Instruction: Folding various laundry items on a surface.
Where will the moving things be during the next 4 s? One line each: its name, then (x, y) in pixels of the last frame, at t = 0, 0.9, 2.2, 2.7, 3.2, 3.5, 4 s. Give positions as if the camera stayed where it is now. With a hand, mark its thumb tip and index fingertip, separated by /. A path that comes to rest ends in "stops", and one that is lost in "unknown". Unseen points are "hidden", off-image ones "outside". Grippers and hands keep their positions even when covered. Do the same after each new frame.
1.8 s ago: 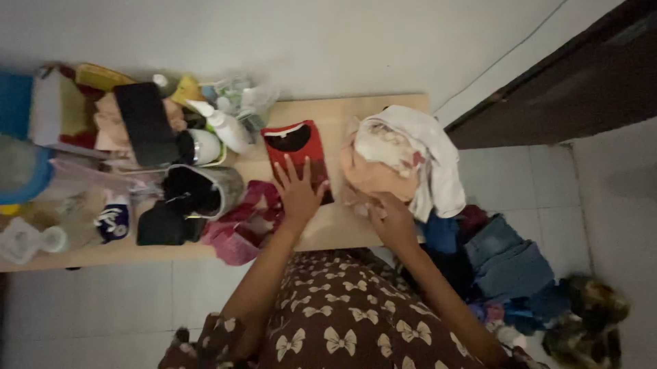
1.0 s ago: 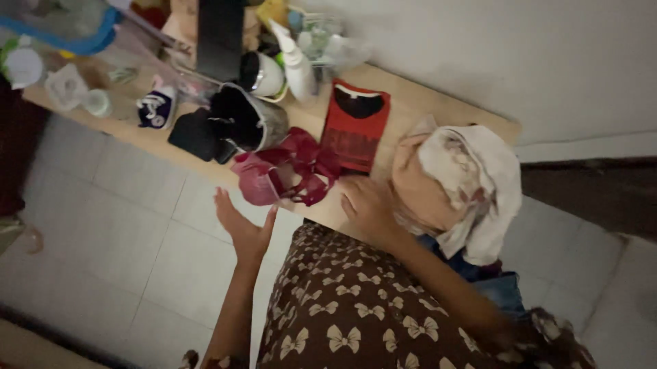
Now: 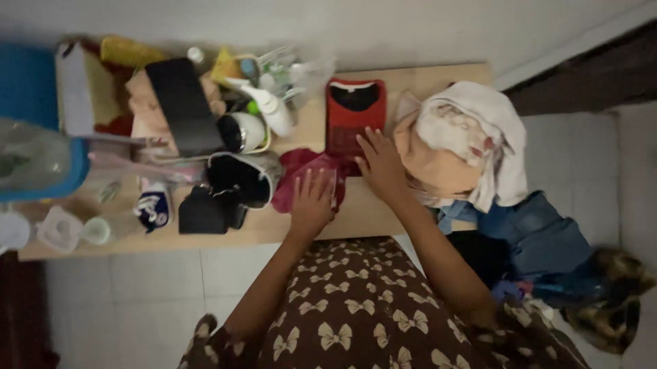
checkered print baby shirt: (477, 138) (519, 128) (498, 139) (495, 136) (497, 136) (495, 119) (522, 81)
left hand: (330, 204)/(330, 179) (444, 83)/(447, 52) (524, 123)/(516, 109) (518, 130)/(522, 110) (511, 151)/(513, 141) (506, 112)/(531, 103) (522, 35)/(521, 36)
right hand: (358, 158)/(359, 136) (630, 100)/(616, 94) (566, 128)/(568, 107) (531, 144)/(564, 112) (566, 133)/(553, 96) (574, 92)/(567, 73) outside

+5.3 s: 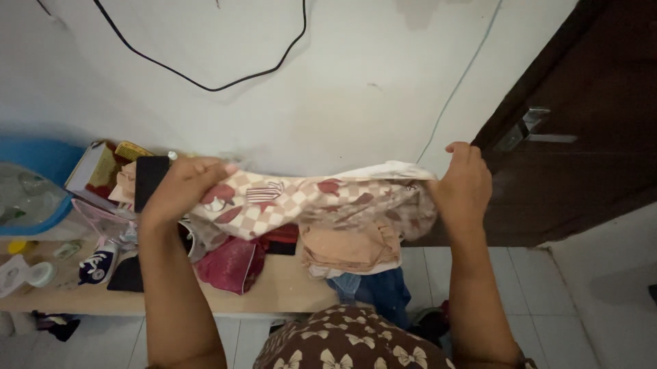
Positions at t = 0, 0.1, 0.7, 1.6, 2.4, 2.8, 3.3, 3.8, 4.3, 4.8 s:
checkered print baby shirt: (313, 201) (316, 210) (328, 234) (286, 243) (288, 247) (260, 254) (266, 197) (269, 243) (256, 237) (252, 244)
peach garment: (349, 246) (349, 246) (349, 246) (349, 246) (349, 246) (349, 246) (349, 246) (357, 243) (365, 238) (414, 227)
light blue denim overalls: (347, 286) (347, 286) (347, 286) (347, 286) (347, 286) (347, 286) (347, 286) (347, 286) (356, 297) (368, 252)
left hand: (231, 169)/(229, 185) (238, 189)/(238, 201) (327, 205)/(338, 197) (315, 219)/(306, 213) (303, 232)/(323, 231) (271, 230)/(309, 212) (262, 147)/(271, 158) (261, 286)/(251, 284) (294, 292)/(288, 284) (324, 291)/(319, 284)
right hand: (426, 172)/(449, 149) (414, 176)/(426, 164) (354, 208)/(360, 194) (324, 218)/(336, 201) (334, 221)/(328, 203) (345, 214)/(335, 214) (403, 188)/(403, 192) (358, 296)/(365, 268) (378, 267)/(382, 244) (405, 254)/(406, 241)

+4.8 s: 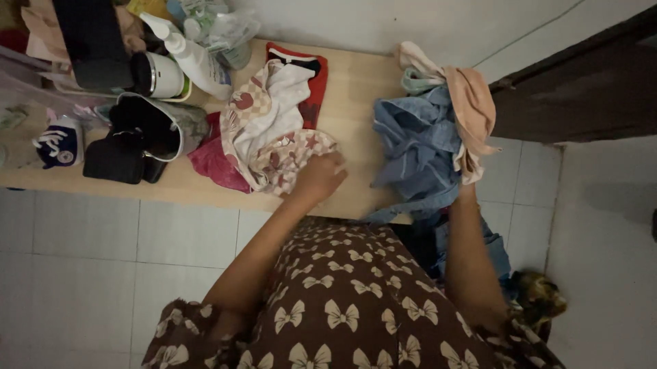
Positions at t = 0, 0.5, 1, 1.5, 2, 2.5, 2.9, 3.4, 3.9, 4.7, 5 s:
checkered print baby shirt: (272, 131) (263, 146) stops
peach garment: (470, 113) (450, 93) (399, 99) (398, 100) (358, 120) (313, 124) (406, 90) (416, 56) (408, 46) (393, 52) (393, 52)
checkered print baby pants: hidden (444, 147) (404, 129) (469, 105) (469, 105) (469, 105) (469, 105) (469, 105) (469, 105) (393, 86) hidden
light blue denim overalls: (419, 149) (401, 130) (391, 190) (398, 164) stops
dark blue garment: hidden hidden (435, 166) (441, 172) (407, 136) (413, 112) (439, 125) (416, 124) (417, 102) (406, 109) (406, 105)
maroon garment with pink trim: (415, 61) (422, 55) (431, 48) (459, 73) stops
mint green garment: (419, 78) (404, 62) hidden hidden hidden (312, 70) stops
left hand: (344, 174)/(338, 164) (376, 128)/(386, 131) (335, 113)/(330, 101) (363, 119)/(359, 111) (298, 130)/(296, 133) (249, 132)/(254, 125) (345, 105)/(338, 50) (381, 51)/(377, 39) (352, 78)/(348, 60) (336, 41)/(340, 50) outside
right hand: (443, 142)/(448, 125) (444, 137)/(448, 126) (375, 162)/(385, 120) (409, 140)/(422, 131) (415, 127)/(437, 107) (428, 126)/(438, 120) (451, 115)/(455, 104) (408, 110)/(415, 103) (414, 101)/(423, 76) (400, 103)/(402, 64) (392, 102)/(401, 58)

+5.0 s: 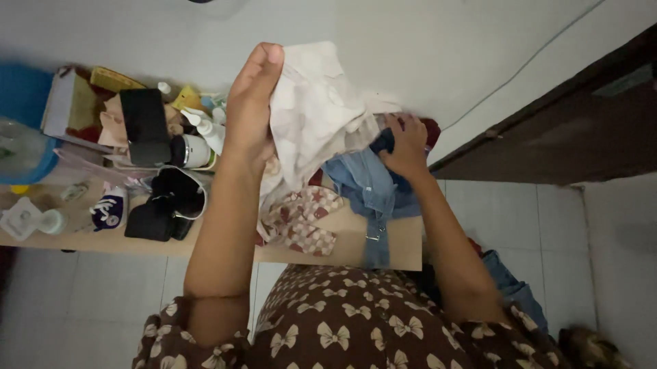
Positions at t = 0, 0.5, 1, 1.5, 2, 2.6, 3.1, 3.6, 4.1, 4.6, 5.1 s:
checkered print baby pants: (313, 113) (309, 177) (351, 167) (360, 170) (365, 186) (370, 193) (362, 197) (349, 194) (337, 188) (327, 192) (338, 199)
dark blue garment: (386, 149) (399, 155) stops
left hand: (275, 50)/(288, 59) (248, 105)/(267, 104) (330, 189)/(331, 186) (340, 213)/(345, 207) (368, 197)/(364, 172) (360, 183)/(351, 169) (357, 182)/(361, 173) (349, 167)/(355, 174) (337, 177)/(331, 168) (321, 181)/(331, 177) (336, 198)/(354, 176)
right hand: (384, 150)/(385, 114) (461, 157)/(439, 128) (433, 183)/(432, 178) (364, 218)/(370, 209) (397, 177)/(394, 168) (407, 166)/(392, 157) (396, 164)/(381, 156) (382, 156)/(374, 150) (373, 169)/(369, 149) (364, 168)/(368, 150) (390, 159)/(387, 140)

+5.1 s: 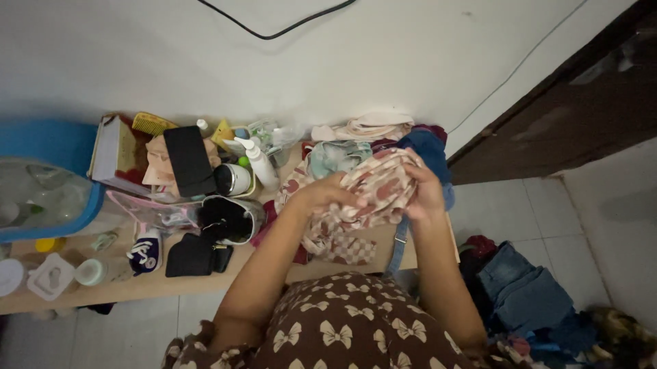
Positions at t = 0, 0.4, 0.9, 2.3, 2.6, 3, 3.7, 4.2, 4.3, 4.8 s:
checkered print baby pants: (376, 190) (366, 192) (365, 175) (369, 205) (378, 197) (355, 203) (348, 192) (352, 187) (354, 187) (358, 198)
left hand: (360, 203)/(372, 185) (356, 181)/(370, 178) (334, 169)/(338, 163) (360, 167)/(369, 170) (369, 186)/(363, 182) (351, 184)/(349, 176) (323, 191)/(316, 178) (335, 191)/(328, 173) (329, 184)/(325, 163) (338, 200)/(335, 189)
right hand: (405, 163)/(400, 148) (391, 176)/(389, 162) (467, 158)/(462, 155) (385, 195)/(379, 183) (401, 169)/(392, 164) (377, 176)/(376, 169) (368, 182)/(369, 170) (376, 187)/(375, 168) (369, 189)/(372, 173) (384, 188)/(379, 178)

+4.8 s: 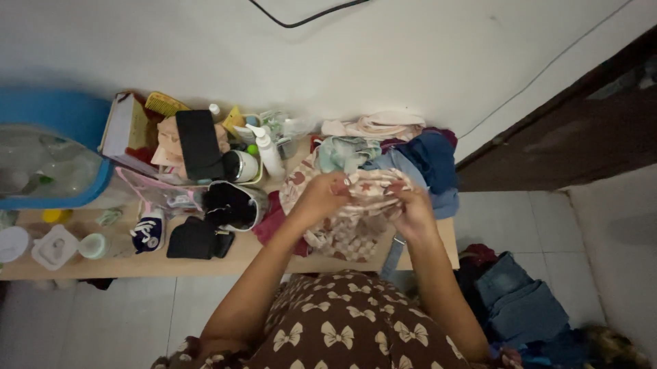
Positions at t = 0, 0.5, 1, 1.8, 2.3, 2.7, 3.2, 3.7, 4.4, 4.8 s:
checkered print baby pants: (370, 200) (365, 202) (361, 172) (407, 178) (337, 162) (311, 89) (339, 196) (331, 102) (344, 77) (366, 26)
left hand: (350, 201)/(347, 189) (348, 183)/(366, 177) (286, 153)/(293, 151) (360, 165)/(375, 145) (292, 138)/(282, 134) (203, 28)/outside (263, 170)/(275, 143) (268, 56)/(260, 45) outside outside
right hand: (396, 192)/(392, 181) (390, 186)/(395, 170) (489, 163)/(487, 162) (446, 124)/(449, 123) (421, 162)/(394, 164) (426, 47)/(428, 6) (412, 175)/(410, 158) (417, 83)/(420, 71) (452, 2)/outside outside

